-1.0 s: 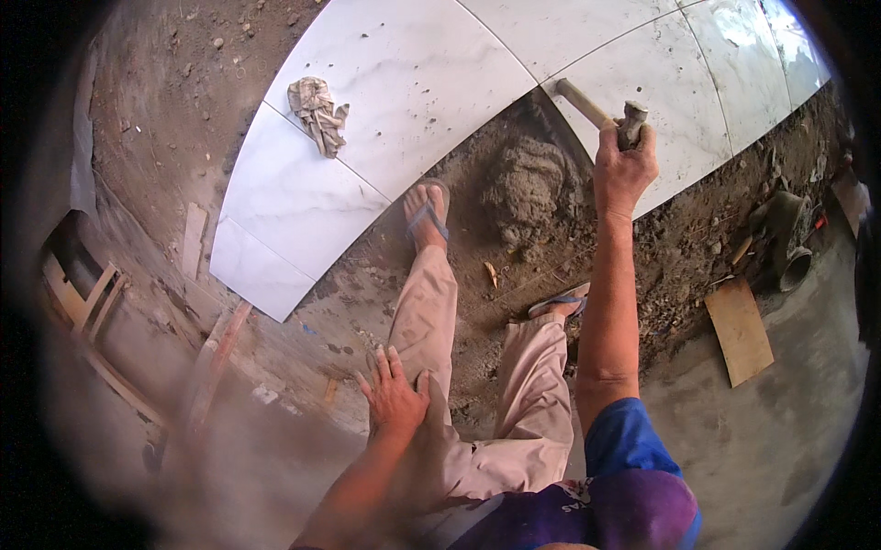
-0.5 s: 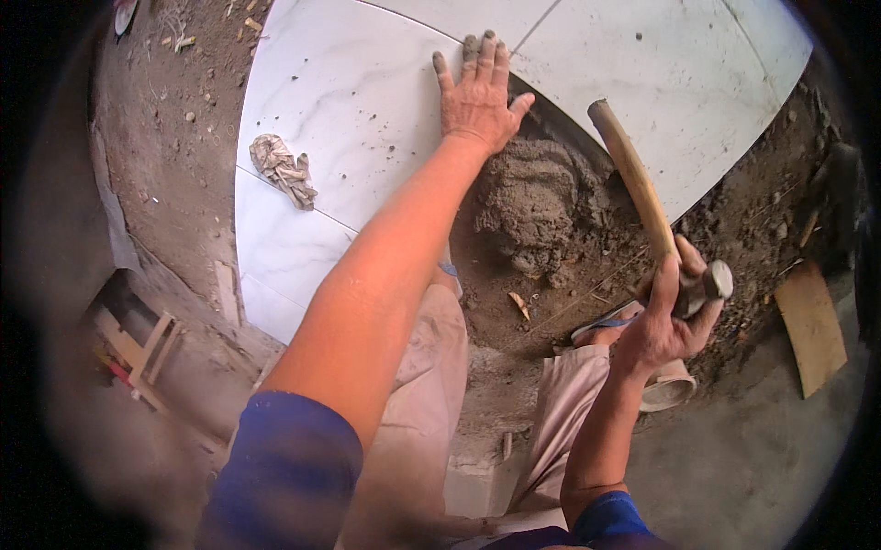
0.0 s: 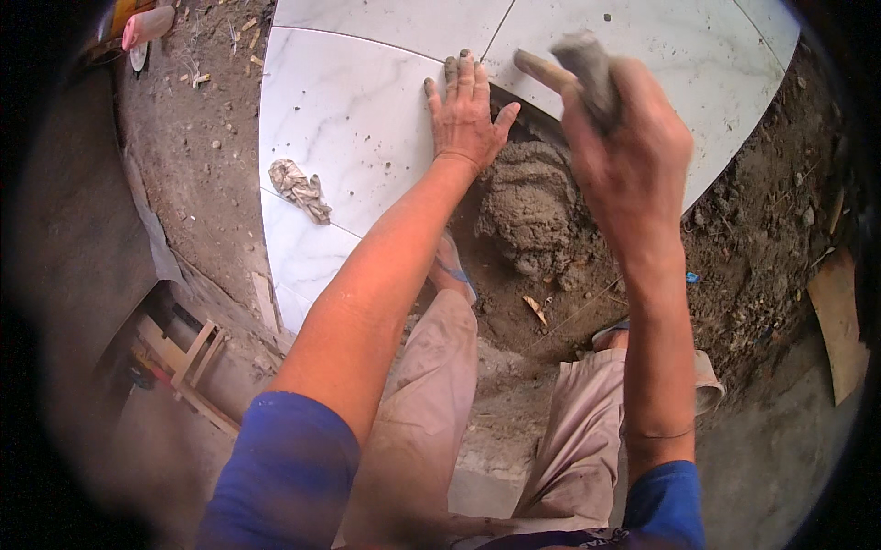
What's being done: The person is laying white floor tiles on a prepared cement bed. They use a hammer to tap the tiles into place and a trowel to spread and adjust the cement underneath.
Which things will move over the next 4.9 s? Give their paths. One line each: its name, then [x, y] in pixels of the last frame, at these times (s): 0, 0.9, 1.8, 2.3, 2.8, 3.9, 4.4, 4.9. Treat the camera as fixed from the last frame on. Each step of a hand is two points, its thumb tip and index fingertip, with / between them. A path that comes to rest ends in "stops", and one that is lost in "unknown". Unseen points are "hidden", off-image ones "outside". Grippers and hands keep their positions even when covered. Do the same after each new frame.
hammer with wooden handle: [566, 81] [638, 171] [561, 105] [515, 20] [699, 361] [718, 322] stops
left hand: [511, 106]/[476, 63] [465, 69]/[387, 23] [465, 75]/[379, 25] [478, 74]/[393, 26] [500, 62]/[423, 8] [696, 71]/[654, 8] [713, 83]/[670, 19] [435, 442]/[384, 425]
right hand: [577, 85]/[592, 67] [640, 189]/[654, 181] [550, 45]/[528, 51] outside [703, 344]/[706, 330] unknown

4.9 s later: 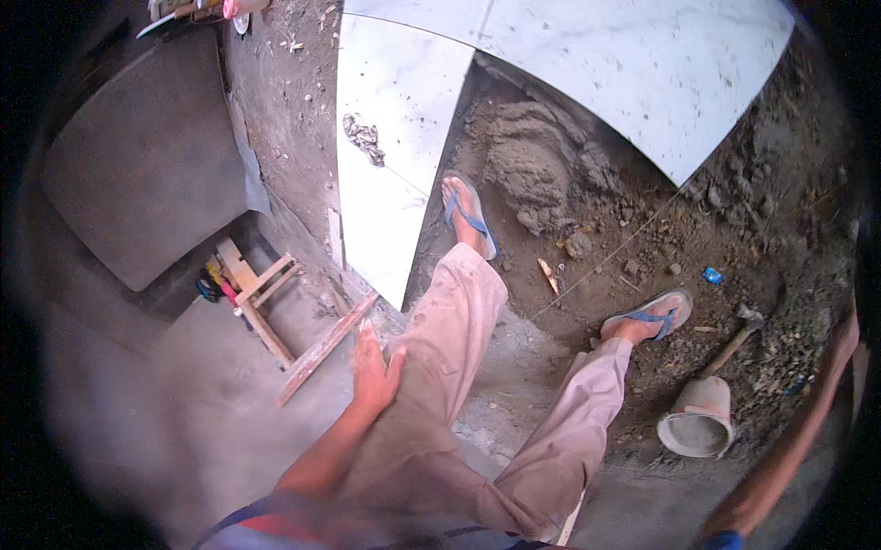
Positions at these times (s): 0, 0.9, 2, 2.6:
cement trowel with wooden handle: hidden outside [511, 68] [493, 85]
left hand: [405, 355]/[370, 326] [419, 356]/[402, 325] stops
right hand: [847, 306]/[850, 291] outside/[537, 6] [514, 82]/[521, 99] [498, 92]/[505, 119]

